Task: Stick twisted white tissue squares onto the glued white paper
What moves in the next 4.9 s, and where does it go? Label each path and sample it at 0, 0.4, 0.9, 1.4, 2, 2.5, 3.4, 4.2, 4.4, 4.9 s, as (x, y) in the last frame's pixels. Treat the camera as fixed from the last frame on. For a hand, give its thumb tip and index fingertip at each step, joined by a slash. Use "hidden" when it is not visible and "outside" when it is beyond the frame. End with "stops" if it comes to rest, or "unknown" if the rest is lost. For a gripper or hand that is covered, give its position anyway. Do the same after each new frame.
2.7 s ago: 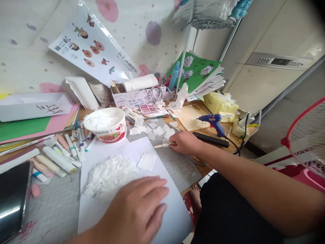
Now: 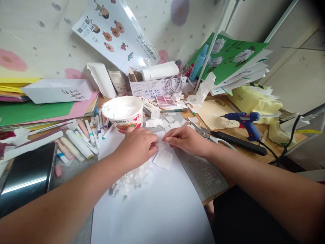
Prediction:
wooden craft stick: (178, 131) (189, 116) (179, 138) (188, 134) (191, 120) (180, 131) (183, 129) (179, 127) (178, 125) (201, 117)
white tissue square: hidden hidden (168, 131) (166, 137) (165, 140) (165, 144) (167, 145) (167, 143) (164, 141) hidden
left hand: (154, 146)/(152, 149) (155, 148)/(164, 151) (150, 147)/(155, 153) (154, 144)/(153, 150) (159, 143)/(160, 148) (159, 145)/(160, 150) (160, 144)/(159, 148) (160, 145)/(164, 151) (159, 143)/(164, 150) (155, 143)/(158, 149)
right hand: (166, 140)/(164, 145) (174, 119)/(171, 125) (174, 138)/(170, 134) (173, 136)/(173, 136) (179, 122)/(169, 123) (169, 136)/(171, 143) (171, 133)/(174, 142) (168, 130)/(170, 140) (167, 128)/(168, 137) (191, 118)/(184, 116)

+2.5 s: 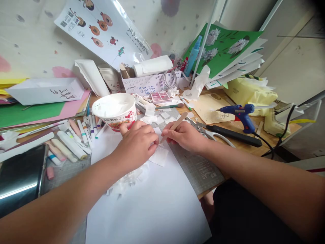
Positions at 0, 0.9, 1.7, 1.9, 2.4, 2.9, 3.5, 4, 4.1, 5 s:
wooden craft stick: (174, 127) (176, 125) (173, 123) (172, 121) (196, 112) (181, 130) (179, 141) (177, 130) (177, 129) (201, 109)
white tissue square: hidden hidden hidden hidden (185, 127) (178, 128) (158, 136) stops
right hand: (163, 132)/(166, 139) (165, 130)/(168, 138) (161, 126)/(165, 136) (160, 125)/(163, 134) (185, 113)/(178, 111) (180, 131)/(180, 129) (165, 139)/(163, 138) (169, 123)/(170, 134) (168, 124)/(171, 134) (193, 100)/(190, 111)

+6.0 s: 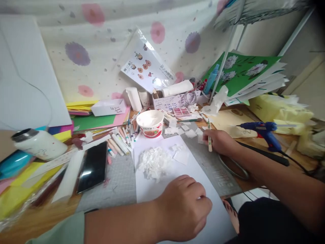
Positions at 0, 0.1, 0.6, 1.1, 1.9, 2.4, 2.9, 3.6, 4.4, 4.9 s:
wooden craft stick: (210, 140) (213, 137) (216, 142) (208, 140) (217, 146) (209, 142) (226, 130) (213, 134) (191, 173) (188, 168)
white tissue square: (202, 138) (201, 139) (202, 138) (201, 135) (196, 156) (195, 158) (201, 133) (178, 148) (176, 151) (175, 151)
left hand: (206, 213)/(205, 209) (205, 210)/(210, 209) (201, 199)/(212, 203) (203, 209)/(211, 214) (194, 163)/(186, 153) (197, 159)/(195, 157) (201, 123)/(197, 123) (180, 146)/(174, 147) (171, 149)/(172, 152) (173, 147)/(173, 150)
right hand: (207, 141)/(205, 142) (205, 139)/(206, 139) (210, 143)/(210, 142) (201, 139)/(201, 136) (199, 154)/(204, 149) (197, 147)/(202, 145) (210, 130)/(218, 130) (199, 130)/(190, 131) (187, 166)/(182, 166) (183, 163)/(178, 160)

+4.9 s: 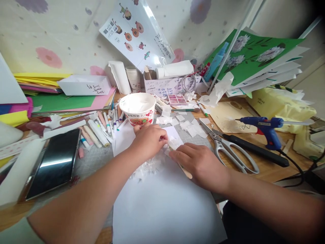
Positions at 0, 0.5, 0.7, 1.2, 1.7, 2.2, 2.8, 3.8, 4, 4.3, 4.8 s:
wooden craft stick: (182, 167) (171, 127) (164, 123) (160, 121) (190, 106) (205, 127) (194, 124) (207, 174) (198, 177) (197, 178) (189, 174)
white tissue square: (168, 145) (170, 144) (169, 143) (170, 144) (174, 142) hidden hidden hidden hidden hidden hidden
white tissue square: hidden hidden hidden hidden hidden (192, 127) (187, 125) (180, 150) (179, 149) (179, 148) (176, 146)
left hand: (165, 139)/(166, 143) (166, 150)/(165, 153) (165, 151)/(166, 157) (165, 150)/(164, 159) (163, 149)/(166, 156) (166, 151)/(174, 151) (166, 145)/(171, 148) (168, 148)/(170, 153) (169, 146)/(170, 152) (171, 145)/(171, 151) (167, 144)/(167, 150)
right hand: (177, 161)/(171, 157) (165, 128)/(170, 136) (159, 126)/(166, 134) (158, 125)/(161, 133) (186, 96)/(184, 112) (205, 131)/(200, 130) (195, 130)/(195, 133) (196, 170)/(188, 166) (190, 172)/(183, 166) (189, 170)/(182, 163) (185, 165)/(177, 160)

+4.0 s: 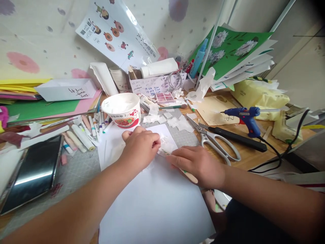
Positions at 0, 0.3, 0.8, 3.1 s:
wooden craft stick: (182, 170) (181, 172) (174, 169) (213, 136)
right hand: (174, 167)/(168, 162) (173, 165)/(167, 159) (171, 160)/(164, 157) (201, 131)/(197, 129)

